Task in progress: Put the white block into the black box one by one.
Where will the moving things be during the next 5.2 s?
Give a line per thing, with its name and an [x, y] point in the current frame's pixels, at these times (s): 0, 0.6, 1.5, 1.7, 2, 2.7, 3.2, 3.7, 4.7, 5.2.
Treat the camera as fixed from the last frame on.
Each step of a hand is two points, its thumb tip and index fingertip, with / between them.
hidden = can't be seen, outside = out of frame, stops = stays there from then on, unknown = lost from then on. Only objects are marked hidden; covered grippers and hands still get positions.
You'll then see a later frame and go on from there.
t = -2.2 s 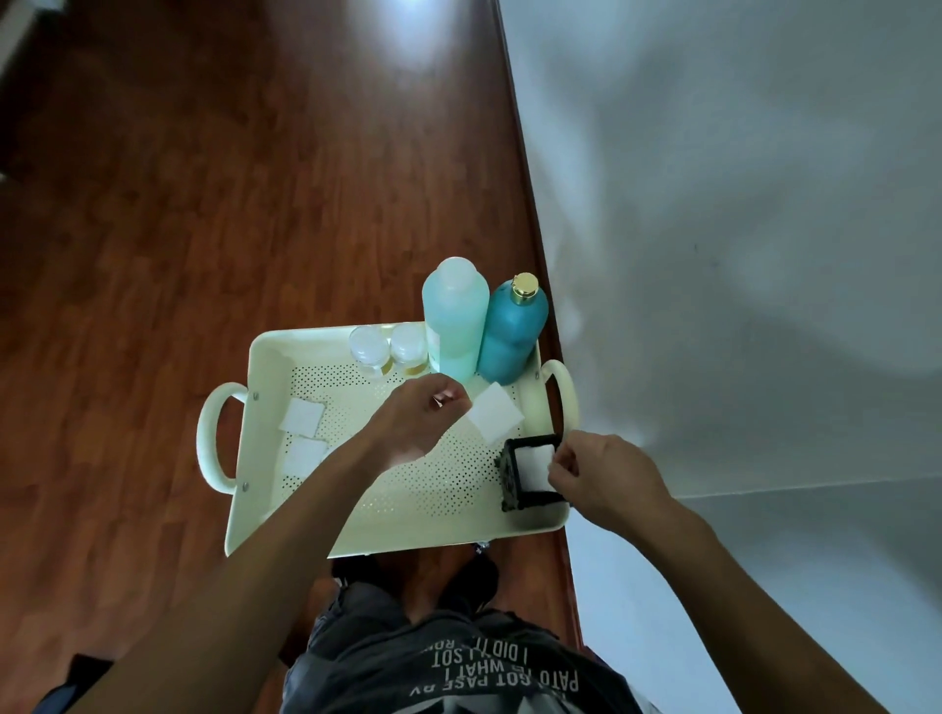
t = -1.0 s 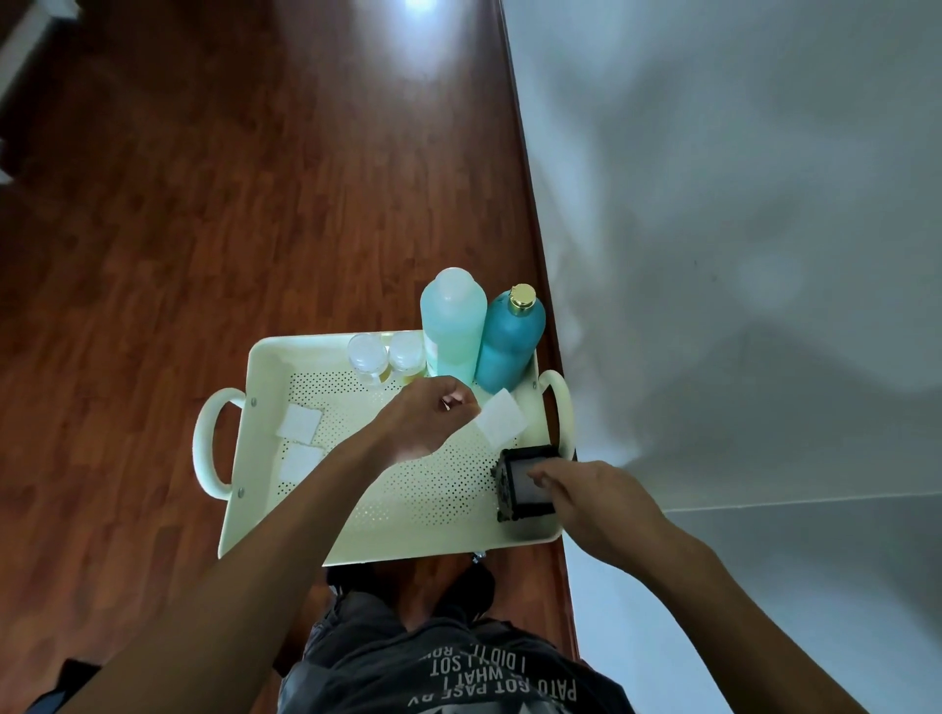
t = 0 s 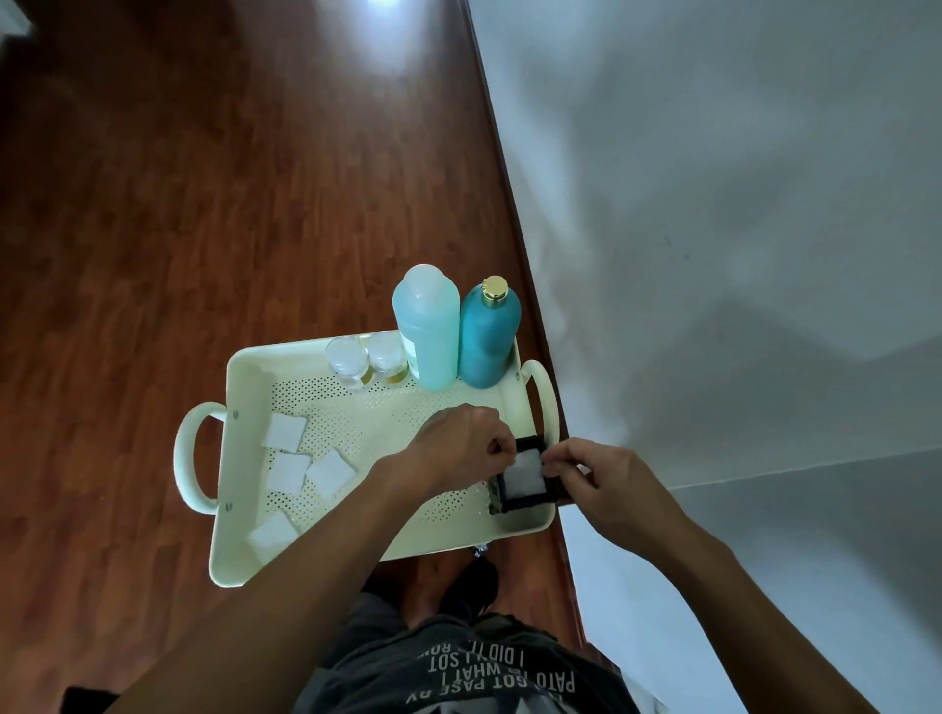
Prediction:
white square pad: [331, 473] [331, 473] [331, 473] [331, 473] [331, 473] [351, 452] [431, 427] [529, 454] [514, 469] [527, 487]
white square pad: [274, 537] [274, 537] hidden hidden hidden [301, 527] [365, 495] [440, 461] [479, 433] [519, 458]
left hand: [512, 451]/[514, 452] [456, 436]/[435, 440] [275, 513]/[271, 506] [258, 523]/[258, 497] [256, 527]/[262, 503] [295, 500]/[293, 502] [357, 470]/[357, 473] [428, 437]/[428, 446] [467, 404]/[465, 411] [526, 421]/[525, 425]
right hand: [557, 465]/[542, 461] [531, 467]/[506, 460] [361, 483]/[365, 483] [351, 477]/[358, 474] [339, 464]/[352, 462] [360, 441]/[372, 441] [452, 421]/[459, 429] [550, 458]/[557, 470] [530, 484]/[515, 472] [573, 472]/[558, 471]

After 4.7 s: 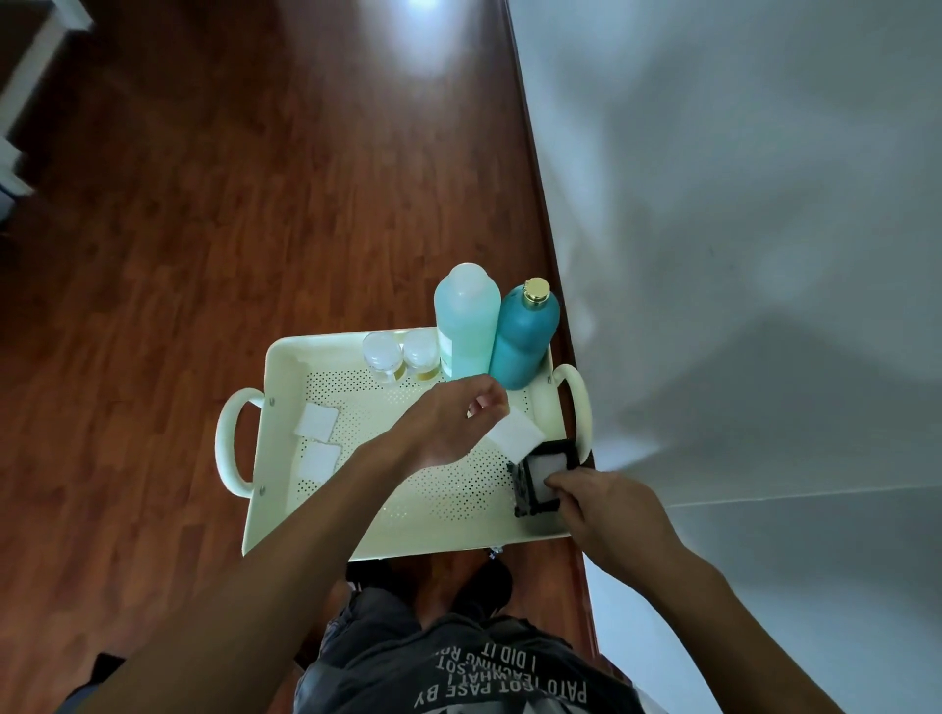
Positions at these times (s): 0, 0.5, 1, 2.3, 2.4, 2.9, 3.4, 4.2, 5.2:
white square pad: [546, 473] [560, 492] hidden hidden hidden hidden hidden hidden hidden
white square pad: [515, 434] [552, 462] [554, 479] [547, 468] stops
white square pad: [316, 421] [316, 421] [316, 421] [316, 421] [316, 421] [316, 421] [316, 421] [315, 419] [381, 398]
white square pad: [319, 461] [319, 461] [319, 461] [319, 461] [319, 461] [319, 461] [319, 461] [324, 452] [364, 448]
left hand: [503, 405]/[501, 412] [562, 425]/[561, 429] [570, 441]/[566, 447] [453, 457]/[448, 455] [434, 463]/[427, 463] [331, 494]/[328, 489] [294, 492]/[308, 478] [290, 493]/[309, 476] [342, 471]/[346, 476]
right hand: [562, 489]/[546, 476] [608, 480]/[592, 477] [595, 496]/[578, 488] [519, 441]/[509, 435] [495, 438]/[484, 431] [405, 437]/[407, 438] [344, 426]/[353, 426] [331, 406]/[335, 411] [399, 397]/[405, 398]

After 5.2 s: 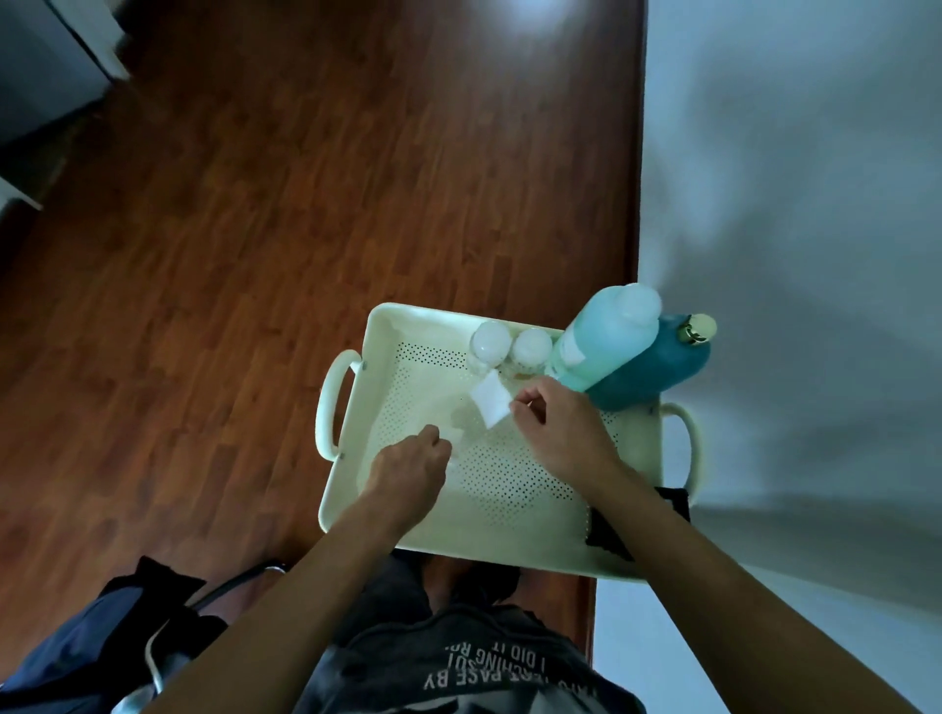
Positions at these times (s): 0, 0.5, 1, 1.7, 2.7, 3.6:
white square pad: [492, 397] [646, 465] [670, 526] [664, 530] hidden hidden
white square pad: [449, 437] [556, 450] [628, 474] [648, 477] [669, 527] [656, 525]
left hand: [429, 459]/[431, 464] [531, 476]/[528, 483] [603, 485]/[603, 489] [610, 485]/[621, 489] [631, 512]/[651, 523] [555, 464]/[531, 457]
right hand: [514, 403]/[518, 405] [674, 486]/[680, 497] [695, 548]/[698, 560] [678, 560]/[671, 550] [696, 562]/[687, 546] [671, 547]/[643, 524]

